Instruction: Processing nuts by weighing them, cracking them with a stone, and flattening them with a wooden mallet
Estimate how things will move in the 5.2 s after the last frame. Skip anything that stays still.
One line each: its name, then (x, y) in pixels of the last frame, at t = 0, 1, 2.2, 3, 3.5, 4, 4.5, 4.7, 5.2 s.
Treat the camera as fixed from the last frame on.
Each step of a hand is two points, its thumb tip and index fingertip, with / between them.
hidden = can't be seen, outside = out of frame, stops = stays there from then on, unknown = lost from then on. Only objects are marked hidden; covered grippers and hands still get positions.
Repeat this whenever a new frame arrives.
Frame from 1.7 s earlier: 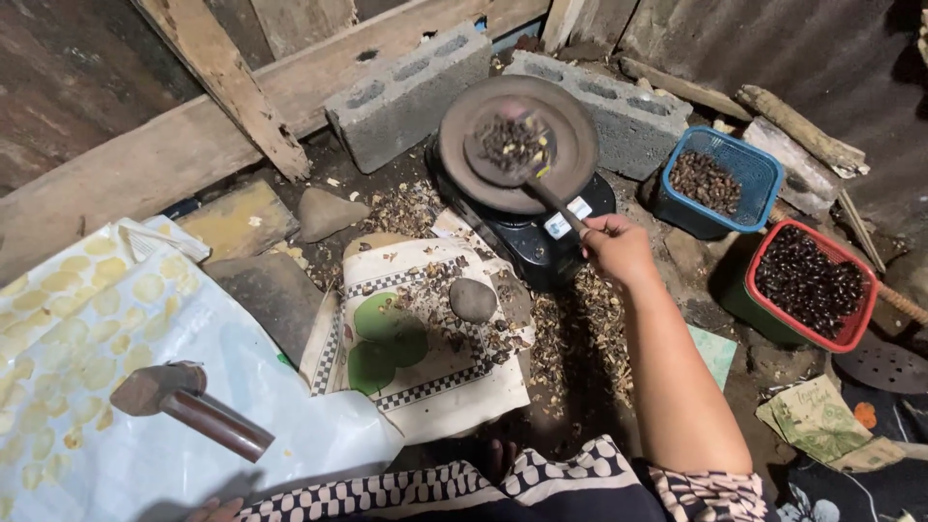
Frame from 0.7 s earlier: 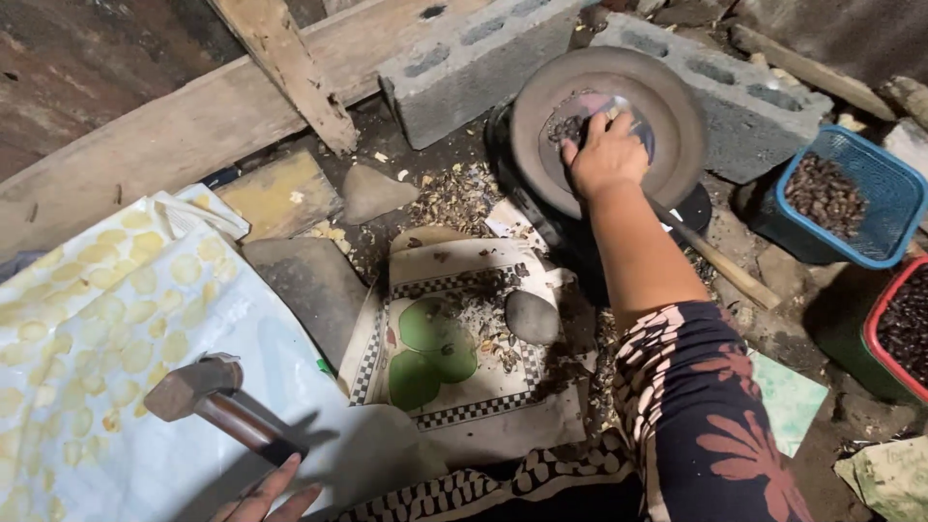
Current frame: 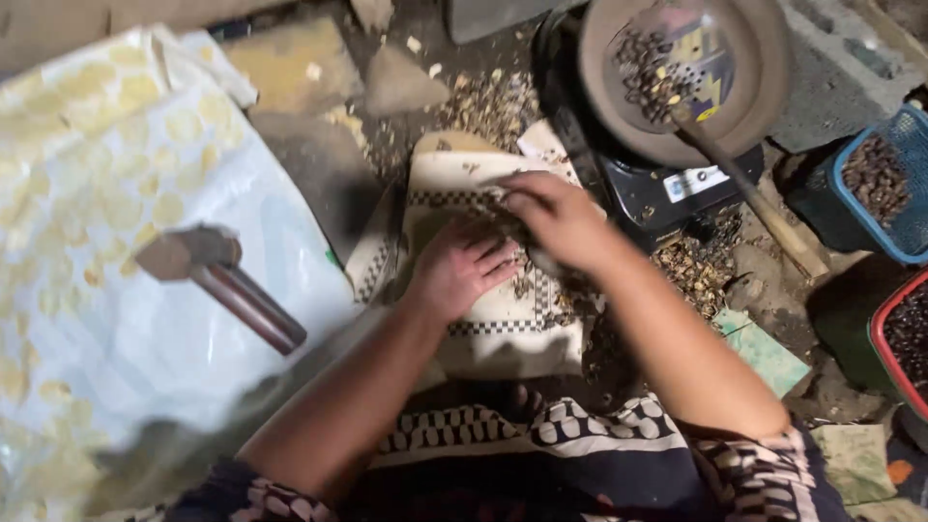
round grey stone: (519, 210) (481, 276) (496, 292) (490, 283) (464, 278) (444, 280) (435, 282) (424, 276) (434, 271)
left hand: (459, 224)/(481, 225) (495, 287)/(489, 276) (480, 286)/(478, 267) (482, 281)/(480, 271) (476, 276)/(476, 264) (470, 281)/(468, 255) (471, 277)/(467, 269) (470, 284)/(464, 260) (460, 280)/(457, 268)
right hand: (522, 199)/(510, 186) (517, 289)/(527, 252) (543, 277)/(550, 258) (538, 306)/(545, 263) (509, 291)/(518, 257) (500, 294)/(503, 258) (494, 288)/(504, 257) (482, 285)/(492, 250) (487, 274)/(503, 248)

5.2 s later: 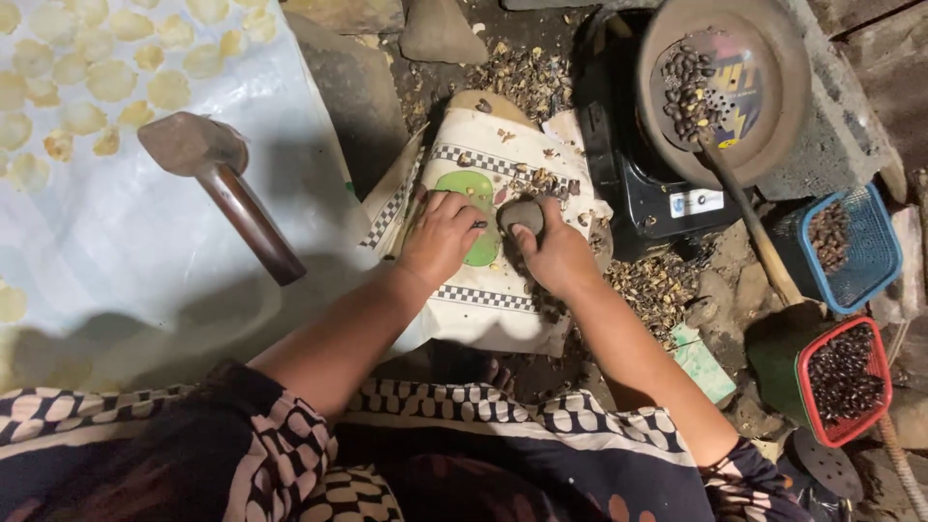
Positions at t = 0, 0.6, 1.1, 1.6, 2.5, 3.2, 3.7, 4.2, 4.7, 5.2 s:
round grey stone: (521, 219) (498, 228) (509, 235) (518, 215) (506, 213) (527, 223) (516, 217) (491, 216) (498, 220) (499, 219)
left hand: (479, 234)/(480, 221) (471, 225)/(475, 209) (484, 234)/(481, 220) (472, 223)/(481, 206) (475, 224)/(473, 206) (488, 230)/(482, 216) (470, 225)/(475, 216) (463, 218)/(467, 202) (470, 229)/(467, 215) (462, 226)/(459, 211)
right hand: (515, 236)/(534, 213) (503, 250)/(515, 212) (512, 255)/(521, 221) (515, 220)/(531, 198) (502, 231)/(521, 201) (518, 241)/(540, 211) (510, 232)/(527, 201) (491, 238)/(508, 198) (497, 239)/(513, 204) (491, 235)/(511, 205)

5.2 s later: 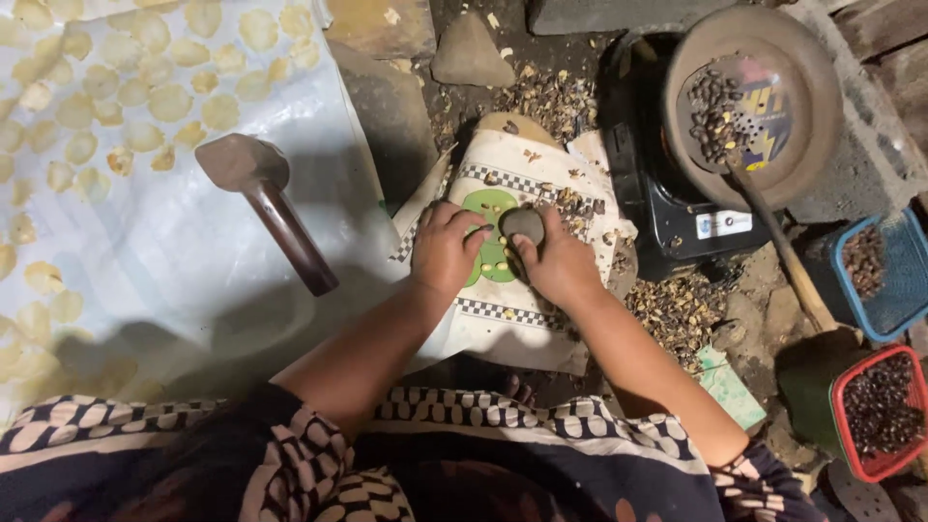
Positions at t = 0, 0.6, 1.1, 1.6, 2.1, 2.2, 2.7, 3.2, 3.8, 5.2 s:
round grey stone: (522, 226) (519, 223) (562, 219) (585, 230) stops
handful of small nuts: hidden hidden hidden (511, 246) (511, 246) (511, 246) (511, 246) (511, 246) (476, 249) (408, 176)
left hand: (486, 233)/(483, 219) (484, 246)/(483, 222) (479, 242)/(479, 224) (523, 310)/(520, 302) (500, 234)/(498, 232) (503, 245)/(506, 245) (493, 242)/(497, 237) (495, 240)/(492, 234) (476, 225)/(490, 235) (410, 162)/(423, 179)
right hand: (514, 242)/(534, 214) (515, 233)/(534, 207) (553, 248)/(556, 204) (550, 290)/(558, 279) (555, 273)/(562, 272) (559, 276)/(566, 272) (541, 278)/(543, 271) (529, 260)/(534, 255) (506, 267)/(508, 254) (501, 236)/(499, 215)

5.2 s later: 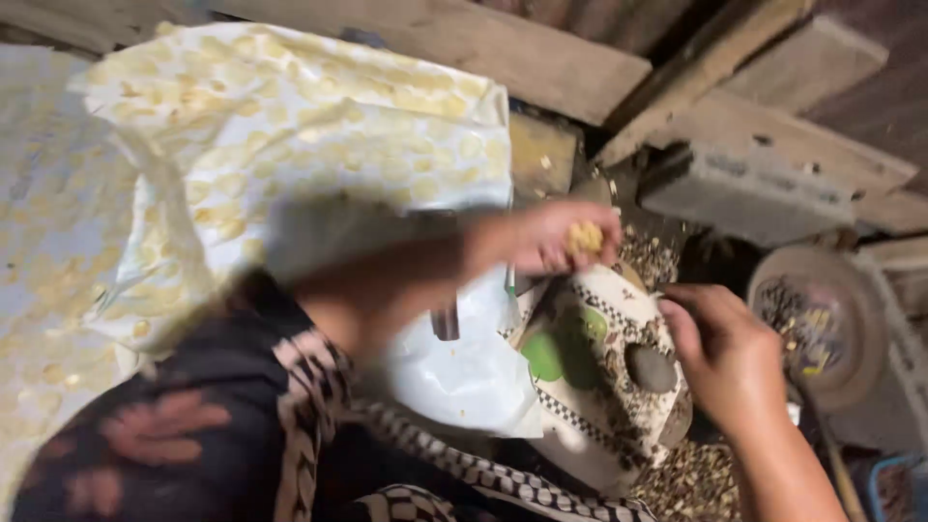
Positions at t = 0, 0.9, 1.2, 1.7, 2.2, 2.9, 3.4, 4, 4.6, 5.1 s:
brown mallet with blocky head: (439, 276) (534, 238) (659, 87) (565, 143) (571, 104) (519, 180) (521, 170) (506, 175) (517, 125) (488, 191)
handful of small nuts: (584, 236) (411, 176) (361, 159) stops
left hand: (603, 229)/(607, 244) (436, 173)/(439, 172) (512, 168)/(516, 154) (403, 181)/(405, 163) (492, 181)/(487, 183) (396, 184)/(393, 170) (452, 183)/(461, 173) (398, 188)/(388, 165) (459, 193)/(452, 190) (348, 175)/(349, 163)
right hand: (662, 310)/(662, 294) (518, 249)/(547, 254) (634, 144)/(647, 158) (550, 166)/(577, 170) (561, 142)/(580, 150) (517, 193)/(548, 192) (510, 194)/(537, 201) (501, 203)/(530, 205) (512, 162)/(522, 182) (481, 216)/(512, 205)

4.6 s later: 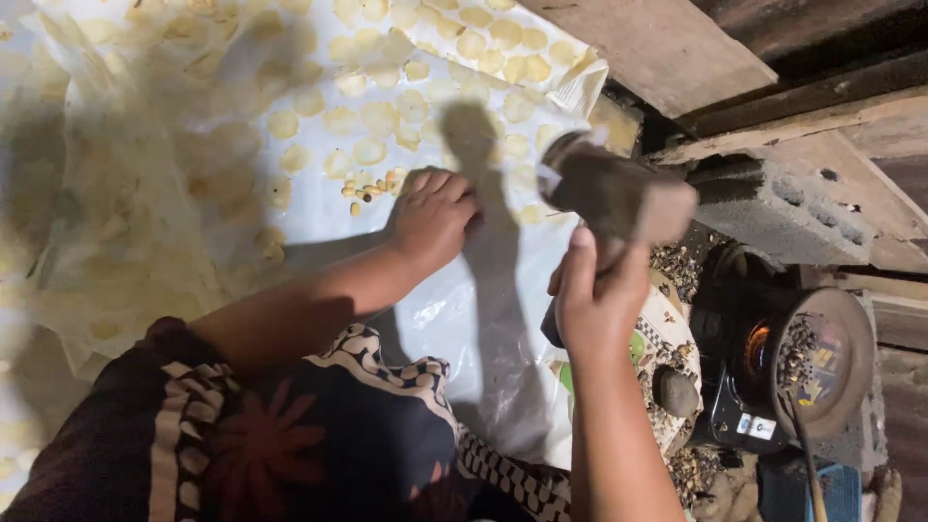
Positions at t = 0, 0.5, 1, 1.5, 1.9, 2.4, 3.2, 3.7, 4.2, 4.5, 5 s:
brown mallet with blocky head: (612, 210) (515, 226) (558, 192) (513, 221) (516, 223) (512, 219) (498, 208) (513, 207) (470, 220) (484, 217) (599, 177)
left hand: (475, 212)/(467, 208) (350, 169)/(354, 156) (373, 166)/(371, 160) (298, 109)/(305, 111) (85, 17)/(65, 6) (397, 208)/(418, 205) (414, 186)/(413, 180) (424, 214)/(437, 192) (384, 183)/(387, 160) (375, 178)/(376, 175) (412, 200)/(401, 199)
right hand: (573, 227)/(576, 250) (495, 244)/(527, 237) (527, 217)/(552, 224) (505, 239)/(532, 226) (501, 244)/(529, 230) (501, 233)/(532, 230) (485, 237)/(511, 242) (496, 235)/(517, 240) (461, 250)/(489, 245) (463, 241)/(493, 238) (536, 207)/(507, 265)

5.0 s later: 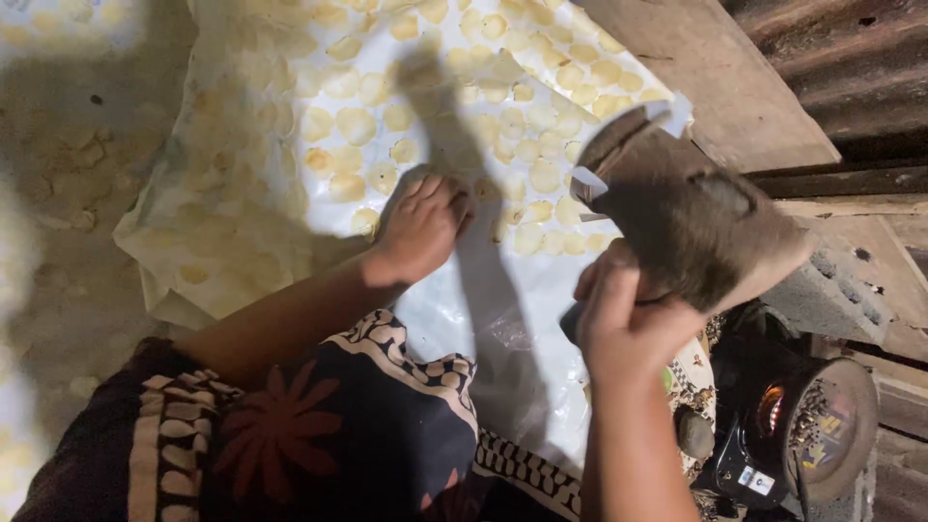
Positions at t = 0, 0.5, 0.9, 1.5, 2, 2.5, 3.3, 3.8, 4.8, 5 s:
brown mallet with blocky head: (682, 225) (516, 265) (570, 249) (510, 220) (515, 223) (482, 229) (483, 208) (434, 196) (522, 311) (507, 305)
left hand: (471, 214)/(461, 210) (440, 189)/(435, 174) (463, 203)/(456, 193) (433, 162)/(449, 152) (431, 175)/(417, 162) (425, 191)/(418, 185) (403, 199)/(412, 193) (365, 186)/(360, 134) (189, 117)/(147, 89) (171, 121)/(140, 114)
right hand: (612, 242)/(573, 291) (496, 288)/(522, 300) (550, 279)/(555, 299) (494, 247)/(524, 243) (498, 251)/(525, 252) (484, 263)/(513, 255) (475, 241)/(501, 245) (422, 233)/(463, 220) (507, 341)/(525, 343) (577, 312)/(568, 305)

